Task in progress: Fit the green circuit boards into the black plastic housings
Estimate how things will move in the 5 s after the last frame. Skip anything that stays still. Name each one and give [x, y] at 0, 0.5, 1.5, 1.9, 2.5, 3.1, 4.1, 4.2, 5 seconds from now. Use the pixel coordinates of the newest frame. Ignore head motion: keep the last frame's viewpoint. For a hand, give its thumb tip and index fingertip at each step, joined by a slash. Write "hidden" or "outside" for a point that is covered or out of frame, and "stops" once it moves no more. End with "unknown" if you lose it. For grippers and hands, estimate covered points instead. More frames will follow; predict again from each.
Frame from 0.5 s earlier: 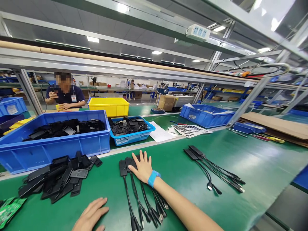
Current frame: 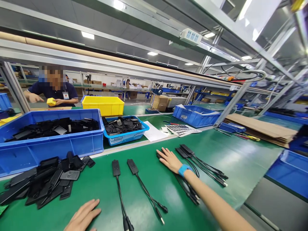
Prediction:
black cased adapter with cables: [116, 168] [116, 168] [170, 154] [180, 151] hidden hidden hidden hidden hidden
black cased adapter with cables: [132, 167] [132, 167] [176, 151] [185, 149] hidden hidden hidden hidden hidden
bunch of black cased adapters: [166, 158] [172, 154] stops
green circuit board with cables: outside outside outside outside outside outside [74, 189] [78, 185] [80, 194]
black housing base with loop: hidden hidden hidden hidden hidden hidden [69, 227] [75, 223] [72, 200]
right hand: [159, 159]/[157, 151] [139, 162]/[138, 153] [168, 157]/[167, 153] [179, 153]/[179, 147] [101, 165]/[96, 162] [62, 175]/[60, 172] [79, 205]/[79, 189] [85, 197]/[81, 191] [89, 200]/[83, 195]

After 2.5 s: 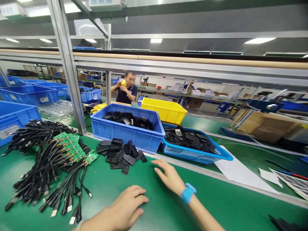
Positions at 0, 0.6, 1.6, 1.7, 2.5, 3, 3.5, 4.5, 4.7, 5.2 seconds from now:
green circuit board with cables: [91, 157] [91, 157] [132, 173] [136, 173] [135, 180] [133, 182] [133, 186] [131, 188] stops
black housing base with loop: hidden hidden [127, 202] [130, 203] [135, 181] [136, 182] [135, 185] [135, 185] stops
left hand: [141, 212]/[150, 202] [114, 167]/[117, 165] [131, 219]/[133, 190] [130, 218]/[132, 192] [135, 184]/[135, 172] [136, 183]/[137, 173] [135, 178]/[135, 177] [136, 181]/[133, 179] stops
right hand: [156, 168]/[150, 162] [125, 156]/[123, 153] [140, 191]/[137, 176] [145, 187]/[139, 179] [147, 193]/[141, 184] [145, 195]/[141, 190] [142, 198]/[142, 198] [138, 199]/[139, 214] stops

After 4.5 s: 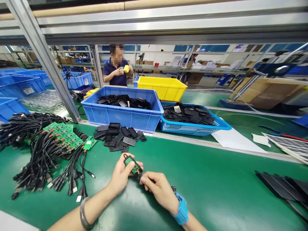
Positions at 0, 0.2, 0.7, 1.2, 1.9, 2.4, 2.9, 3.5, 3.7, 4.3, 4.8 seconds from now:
black housing base with loop: [132, 167] [132, 167] [133, 169] [128, 164] [132, 163] [141, 171] [143, 173] [150, 161] [173, 156] [187, 161] [187, 161]
black housing cover: hidden hidden hidden [143, 139] [144, 145] [144, 172] [143, 172] [150, 160] [173, 155] [187, 160] [187, 160]
green circuit board with cables: [89, 143] [89, 143] [89, 143] [89, 143] [89, 143] [89, 143] [89, 143] [89, 143] [89, 143] [132, 152] [145, 161]
left hand: [136, 161]/[133, 158] [136, 161]/[133, 159] [136, 163]/[133, 160] [133, 157]/[133, 157] [141, 167]/[139, 160] [149, 192]/[150, 171] [150, 185]/[151, 172] [142, 179]/[142, 154] [104, 149]/[107, 143] [123, 155]/[124, 147] [107, 142]/[104, 143]
right hand: [140, 176]/[141, 187] [139, 176]/[143, 189] [140, 175]/[142, 187] [137, 164]/[139, 171] [146, 149]/[142, 145] [148, 168]/[147, 162] [149, 164]/[148, 162] [152, 166]/[152, 151] [170, 162]/[169, 151] [143, 176]/[133, 165] [152, 168]/[149, 165]

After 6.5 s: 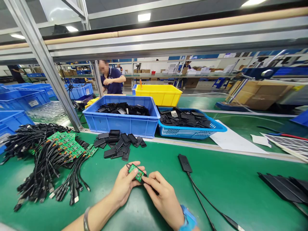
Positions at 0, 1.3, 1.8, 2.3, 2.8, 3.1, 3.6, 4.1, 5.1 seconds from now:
green circuit board with cables: [137, 173] [136, 174] [134, 172] [130, 165] [140, 171] hidden hidden hidden hidden
black housing base with loop: [136, 174] [136, 174] [134, 173] [129, 165] [139, 172] [141, 177] [143, 176] [143, 173] [167, 160]
black housing cover: hidden hidden [143, 145] [143, 143] [146, 172] [142, 176] [143, 175] [143, 172] [167, 159]
left hand: [138, 168]/[139, 163] [137, 168]/[135, 167] [135, 166]/[134, 166] [140, 171]/[134, 161] [148, 191]/[146, 174] [151, 197]/[149, 179] [150, 189]/[151, 178] [149, 186]/[149, 170] [136, 177]/[137, 156]
right hand: [146, 183]/[138, 177] [143, 180]/[146, 190] [141, 176]/[144, 187] [145, 146]/[144, 146] [153, 163]/[153, 164] [148, 168]/[148, 168] [149, 166]/[146, 168] [147, 167]/[142, 160] [169, 165]/[169, 154]

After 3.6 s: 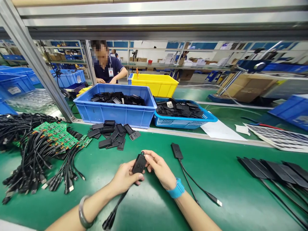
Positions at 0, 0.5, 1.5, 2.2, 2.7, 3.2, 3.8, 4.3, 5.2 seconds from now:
black housing base with loop: [139, 165] [139, 162] [161, 148] [175, 150] stops
black housing cover: [140, 164] [140, 161] [161, 147] [175, 150] stops
green circuit board with cables: [85, 141] [85, 141] [85, 141] [89, 145] [128, 148] [151, 152] [133, 156] [132, 160] [130, 160]
black housing base with loop: hidden hidden hidden hidden hidden [119, 145] [131, 158] [131, 160] [129, 161]
left hand: [145, 176]/[146, 165] [144, 173]/[145, 158] [132, 165]/[133, 146] [80, 148]/[83, 147] [118, 148]/[118, 146] [121, 148]/[118, 136] [133, 160]/[133, 147] [134, 157]/[134, 150] [133, 156]/[131, 153]
right hand: [144, 155]/[142, 157] [143, 156]/[138, 150] [163, 153]/[164, 143] [148, 160]/[145, 155] [139, 165]/[130, 155] [142, 164]/[142, 158] [141, 166]/[140, 164] [140, 168]/[137, 168] [135, 168]/[136, 180]

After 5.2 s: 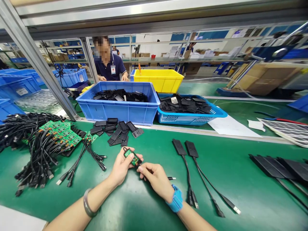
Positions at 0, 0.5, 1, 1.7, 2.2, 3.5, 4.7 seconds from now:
green circuit board with cables: [132, 158] [132, 158] [127, 151] [135, 158] hidden hidden hidden
black housing base with loop: [132, 158] [132, 158] [127, 152] [137, 160] [140, 162] [174, 147] [174, 147]
black housing cover: [138, 133] [138, 133] [134, 131] [140, 163] [140, 161] [174, 146] [174, 146]
green circuit board with cables: hidden hidden hidden [89, 138] [89, 138] [87, 138] [136, 146]
left hand: [135, 153]/[133, 151] [135, 153]/[132, 151] [136, 159]/[131, 146] [146, 179]/[146, 158] [148, 175]/[147, 161] [87, 145]/[85, 140] [117, 137]/[120, 136]
right hand: [138, 166]/[139, 177] [138, 163]/[140, 174] [136, 134]/[136, 131] [142, 158]/[142, 153] [144, 155]/[147, 152] [150, 155]/[147, 150] [150, 158]/[147, 154]

